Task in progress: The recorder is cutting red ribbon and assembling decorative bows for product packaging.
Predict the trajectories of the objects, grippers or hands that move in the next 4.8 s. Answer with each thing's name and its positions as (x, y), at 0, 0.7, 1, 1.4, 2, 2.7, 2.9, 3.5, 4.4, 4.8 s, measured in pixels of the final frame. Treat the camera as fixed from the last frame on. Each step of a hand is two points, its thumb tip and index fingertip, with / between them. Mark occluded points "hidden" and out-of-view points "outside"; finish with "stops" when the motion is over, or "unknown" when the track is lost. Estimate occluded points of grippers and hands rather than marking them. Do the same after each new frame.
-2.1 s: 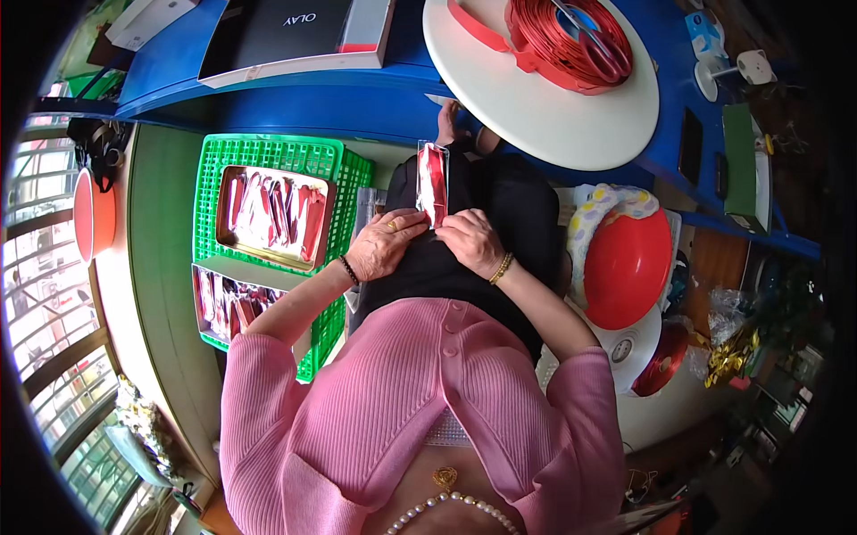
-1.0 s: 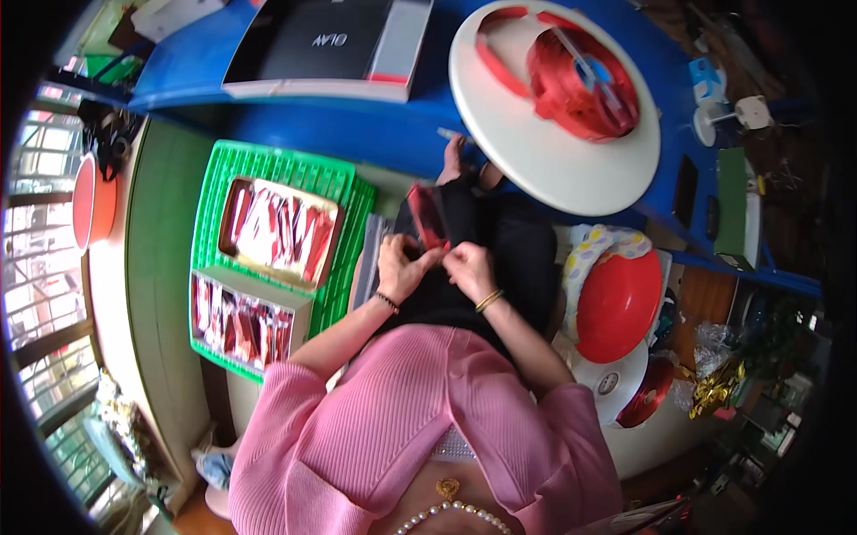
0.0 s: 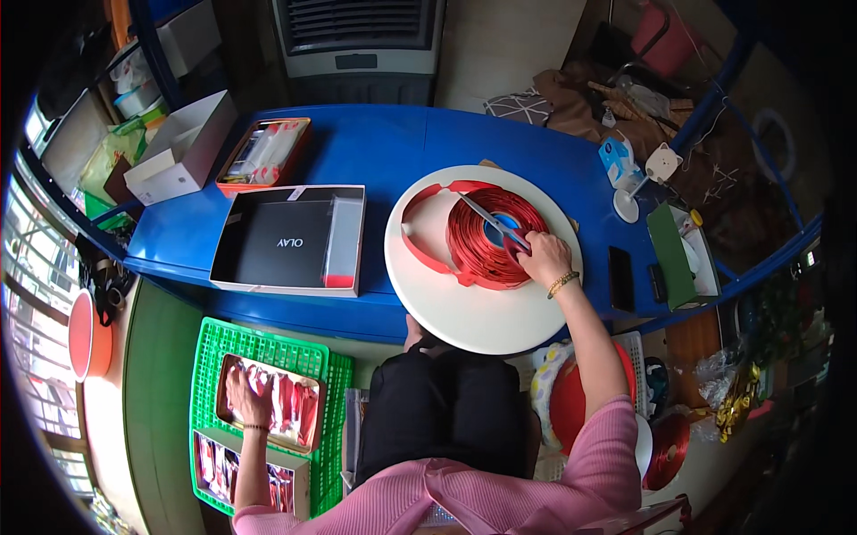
red-handled scissors: (501, 227) (545, 285) (500, 244) (473, 230) (476, 231) (478, 238) (492, 227) (479, 364) (448, 326) (478, 249)
left hand: (267, 381)/(243, 371) (361, 337)/(356, 338) (290, 488)/(285, 482) (336, 428)/(324, 411) (409, 280)/(401, 276) (380, 293)/(377, 284) (400, 310)/(377, 282) (397, 312)/(402, 313) (387, 316)/(393, 321) (386, 317)/(394, 322)
right hand: (523, 250)/(531, 241) (541, 321)/(549, 314) (511, 276)/(523, 259) (492, 258)/(501, 242) (499, 258)/(505, 240) (498, 268)/(507, 251) (507, 262)/(516, 245) (490, 382)/(489, 383) (456, 356)/(481, 346) (499, 276)/(511, 270)

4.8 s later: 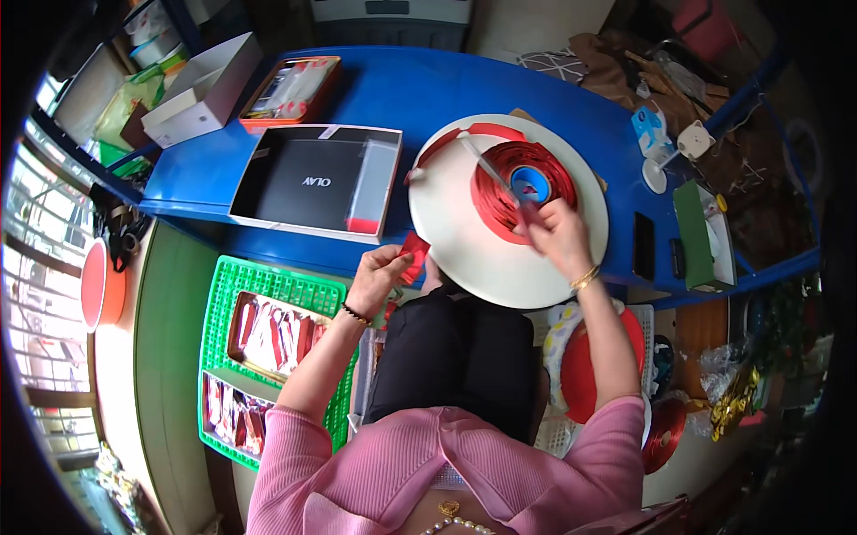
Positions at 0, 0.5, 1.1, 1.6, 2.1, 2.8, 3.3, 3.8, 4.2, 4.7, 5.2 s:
red-handled scissors: (509, 193) (537, 184) stops
length of red ribbon: (408, 263) (382, 250) (385, 275) (371, 224) (282, 190) (333, 211) (353, 252) (276, 194) (276, 195) (261, 194) (375, 250)
left hand: (409, 256)/(417, 261) (382, 247)/(393, 247) (377, 259)/(393, 250) (386, 193)/(401, 225) (239, 109)/(278, 120) (324, 178)/(361, 203) (344, 235)/(362, 219) (248, 155)/(284, 161) (259, 165)/(300, 174) (229, 147)/(270, 153) (400, 267)/(398, 246)
right hand: (527, 223)/(539, 219) (428, 283)/(450, 240) (396, 307)/(405, 302) (403, 307)/(434, 239) (368, 317)/(364, 309) (370, 322)/(374, 262) (393, 276)/(388, 265) (380, 312)/(379, 292) (383, 282)/(375, 236) (373, 314)/(373, 308) (389, 230)/(379, 204)

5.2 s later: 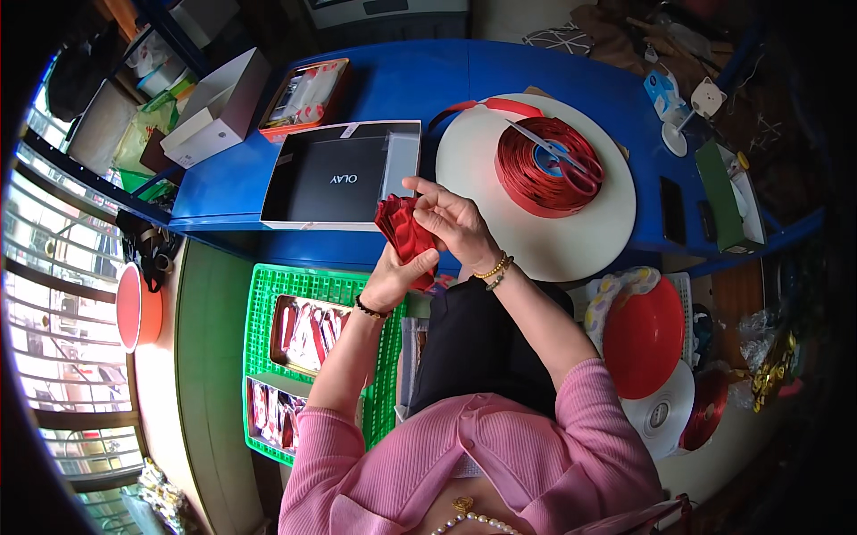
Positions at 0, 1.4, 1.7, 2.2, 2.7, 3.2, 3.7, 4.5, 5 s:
length of red ribbon: (407, 237) (406, 240) (404, 241) (440, 256) (477, 321) (481, 357) (483, 368) (475, 335) (474, 350)
left hand: (434, 251)/(430, 231) (433, 257)/(433, 233) (420, 237)/(432, 237) (453, 274)/(466, 254) (484, 314)/(490, 335) (490, 354)/(497, 347) (492, 357)/(501, 354) (482, 326)/(488, 312) (485, 344)/(498, 334)
right hand: (419, 215)/(406, 192) (423, 239)/(414, 230) (426, 264)/(422, 220) (497, 216)/(457, 227) (484, 308)/(480, 282) (480, 342)/(488, 315) (485, 348)/(477, 335) (490, 329)/(489, 326) (491, 320)/(495, 318)

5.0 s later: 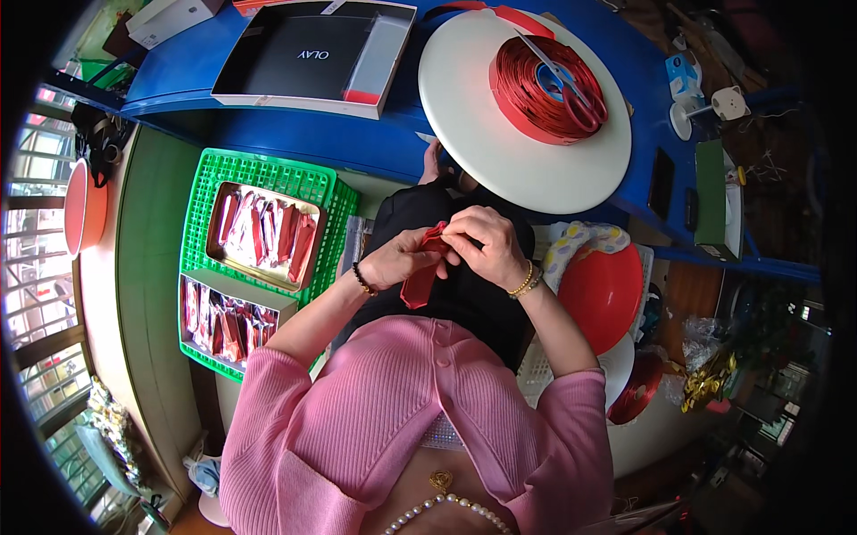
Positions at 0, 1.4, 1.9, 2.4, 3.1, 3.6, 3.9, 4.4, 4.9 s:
length of red ribbon: (424, 263) (429, 257) (430, 270) (426, 276) (420, 259) (405, 233) (418, 227) stops
left hand: (438, 259)/(454, 250) (442, 249)/(456, 250) (441, 261)/(449, 269) (438, 261)/(445, 271) (427, 239)/(437, 240) (403, 205)/(417, 208) (415, 202)/(428, 203) (411, 187)/(426, 187) (415, 188)/(425, 184)
right hand: (451, 233)/(455, 231) (445, 234)/(456, 208) (443, 246)/(449, 235) (442, 245)/(434, 228) (438, 245)/(449, 212) (419, 261)/(415, 266) (423, 243)/(422, 251) stops

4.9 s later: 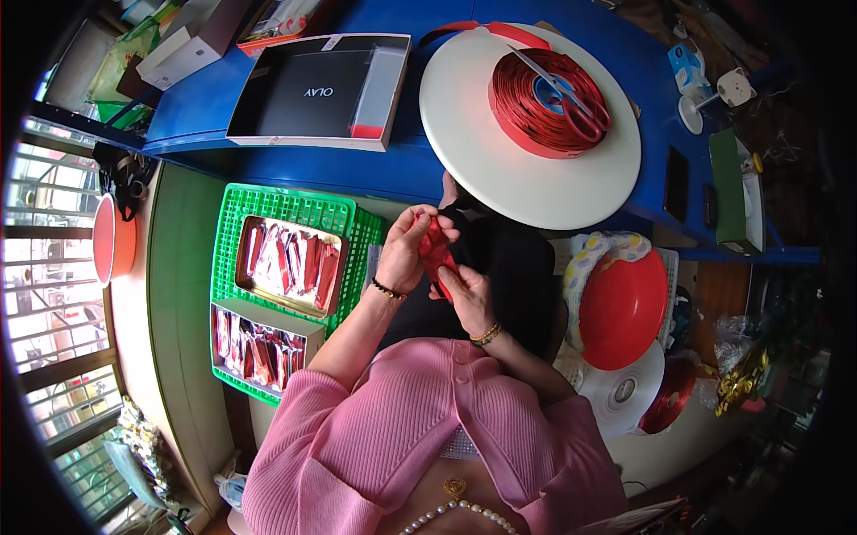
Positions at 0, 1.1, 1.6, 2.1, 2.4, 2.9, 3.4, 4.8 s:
length of red ribbon: (437, 254) (432, 231) (434, 197) (493, 200) (507, 211) (485, 221) (464, 208) (430, 237)
clear plastic sleeve: hidden hidden hidden hidden hidden (354, 81) (407, 151) (403, 199)
left hand: (426, 215)/(436, 210) (418, 199)/(426, 198) (417, 163)/(422, 158) (364, 106)/(353, 108) (355, 104)/(352, 105) (344, 92)/(348, 98) (397, 151)/(394, 161) (417, 187)/(428, 188)
right hand: (442, 269)/(434, 278) (438, 252)/(443, 250) (448, 226)/(453, 226) (498, 212)/(490, 212) (518, 222)/(502, 221) (489, 242)/(490, 240) (479, 237)/(486, 232) (447, 270)/(449, 241)

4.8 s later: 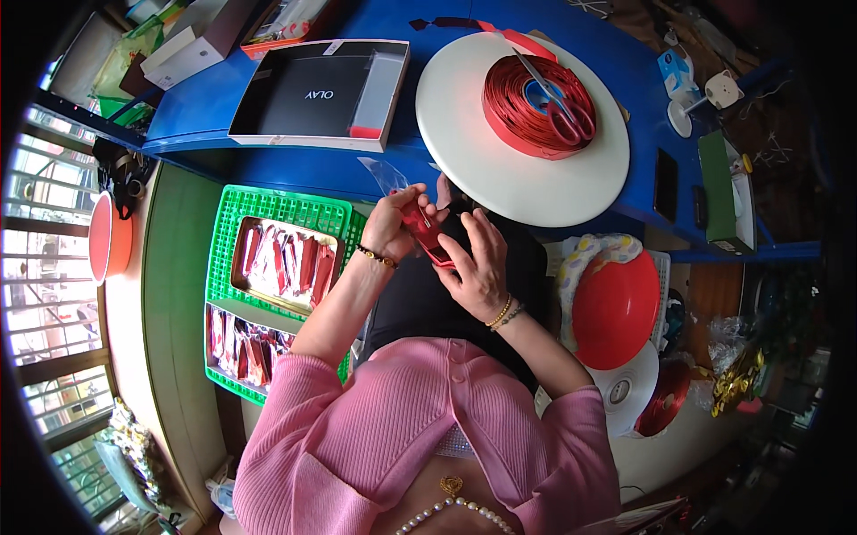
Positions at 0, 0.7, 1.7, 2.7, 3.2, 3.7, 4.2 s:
clear plastic sleeve: (399, 198) (404, 224) (418, 238) (423, 245) (427, 242) (425, 247) (433, 244)
left hand: (413, 186)/(423, 187) (396, 188)/(418, 204) (414, 214)/(435, 217) (426, 265)/(424, 274) (424, 260)/(424, 265) (415, 274)/(403, 277) (410, 293)/(433, 276)
right hand: (442, 267)/(444, 236) (440, 256)/(436, 244) (470, 255)/(465, 251) (430, 296)/(435, 286) (462, 283)/(471, 287) (570, 300)/(568, 304) (470, 292)/(464, 276)

